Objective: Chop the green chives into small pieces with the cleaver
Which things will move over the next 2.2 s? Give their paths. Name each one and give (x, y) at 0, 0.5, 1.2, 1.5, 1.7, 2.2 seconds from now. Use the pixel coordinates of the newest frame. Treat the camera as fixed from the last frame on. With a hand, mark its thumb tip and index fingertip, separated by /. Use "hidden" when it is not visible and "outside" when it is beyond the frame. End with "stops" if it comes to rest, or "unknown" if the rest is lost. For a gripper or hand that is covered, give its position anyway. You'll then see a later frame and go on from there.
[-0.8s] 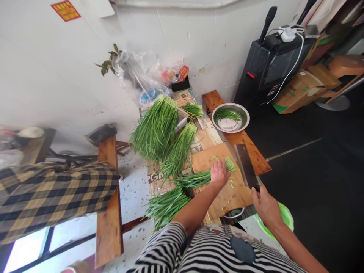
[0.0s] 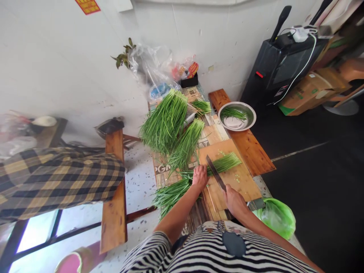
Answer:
cleaver with dark blade: (216, 174) (214, 173) (216, 173) (214, 169) (214, 170) (224, 171)
bunch of green chives: (208, 170) (206, 171) (207, 170) (206, 169) (206, 170) (172, 173)
left hand: (210, 175)/(206, 165) (207, 175)/(207, 170) (207, 175)/(208, 169) (207, 174)/(207, 170) (207, 171)/(207, 169) (185, 166)/(188, 159)
right hand: (224, 190)/(225, 192) (222, 190)/(223, 191) (225, 189)/(225, 191) (223, 185)/(223, 187) (223, 185)/(223, 186) (233, 192)/(234, 192)

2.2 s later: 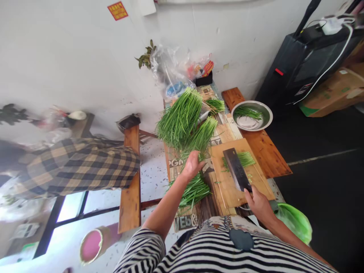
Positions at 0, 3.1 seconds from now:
cleaver with dark blade: (237, 170) (280, 170)
left hand: (199, 161)/(201, 155) (260, 172)/(254, 151)
right hand: (245, 191)/(246, 191) (286, 192)/(288, 195)

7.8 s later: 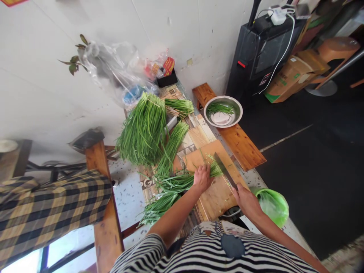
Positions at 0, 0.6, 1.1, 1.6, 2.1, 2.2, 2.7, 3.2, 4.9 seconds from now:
cleaver with dark blade: (225, 171) (221, 166) (226, 165) (217, 177) (203, 182) (202, 183) (201, 181) (200, 175) (232, 173)
left hand: (214, 177)/(211, 164) (214, 178)/(210, 165) (216, 183)/(212, 164) (199, 187)/(197, 171) (198, 185)/(195, 176) (197, 185)/(194, 176) (197, 183)/(195, 175) (191, 179)/(194, 170) (186, 262)/(199, 237)
right hand: (233, 189)/(235, 189) (232, 183)/(233, 185) (236, 182)/(236, 183) (228, 196)/(228, 198) (212, 201)/(213, 202) (211, 202)/(212, 203) (210, 199)/(212, 200) (208, 191)/(210, 193) (238, 196)/(240, 198)

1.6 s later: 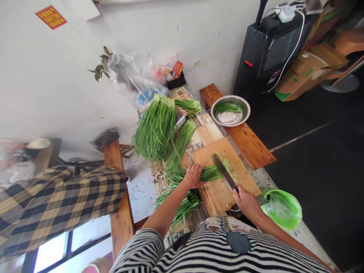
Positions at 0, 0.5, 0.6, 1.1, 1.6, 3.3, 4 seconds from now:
cleaver with dark blade: (225, 172) (211, 177) (210, 177) (209, 176) (208, 171) (240, 168) (254, 172)
left hand: (207, 182)/(205, 167) (206, 181)/(203, 172) (205, 181)/(202, 172) (205, 179)/(203, 171) (199, 175)/(202, 166) (197, 240)/(209, 220) (247, 236)/(269, 221)
right hand: (235, 190)/(235, 192) (219, 194)/(221, 196) (218, 195)/(220, 197) (218, 193)/(219, 194) (216, 186)/(218, 188) (245, 190)/(248, 193) (261, 189)/(261, 192)

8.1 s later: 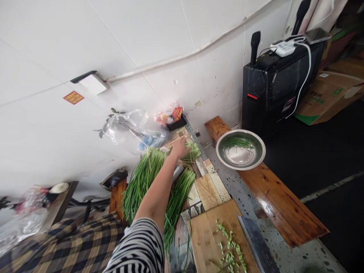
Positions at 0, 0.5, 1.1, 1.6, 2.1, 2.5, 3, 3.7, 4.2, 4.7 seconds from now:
cleaver with dark blade: hidden hidden outside outside outside outside outside (239, 259) (243, 263) outside
bunch of green chives: (178, 200) (176, 197) (164, 215) outside outside outside outside outside outside outside
left hand: (190, 153)/(188, 143) (191, 188)/(181, 174) (184, 198)/(171, 182) outside/(221, 236) outside/(223, 244) outside/(223, 245) outside/(222, 246) outside/(223, 246) outside/(220, 247) outside/(197, 256)

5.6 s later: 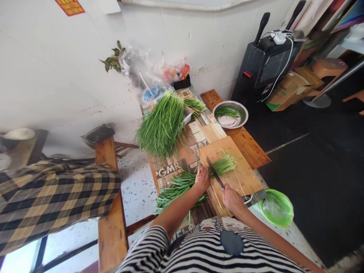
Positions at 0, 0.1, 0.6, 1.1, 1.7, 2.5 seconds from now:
cleaver with dark blade: (215, 173) (215, 173) (215, 167) (215, 167) (224, 161) (239, 159)
bunch of green chives: (192, 181) (192, 181) (190, 181) (170, 188) (180, 199) (180, 197)
left hand: (209, 177)/(208, 167) (209, 177)/(209, 168) (207, 172)/(208, 167) (184, 184)/(187, 173) (189, 200)/(185, 184) (193, 206)/(179, 185)
right hand: (224, 189)/(224, 191) (223, 189)/(223, 190) (222, 182)/(223, 184) (222, 181)/(223, 183) (233, 180)/(234, 181) (247, 178)/(249, 179)

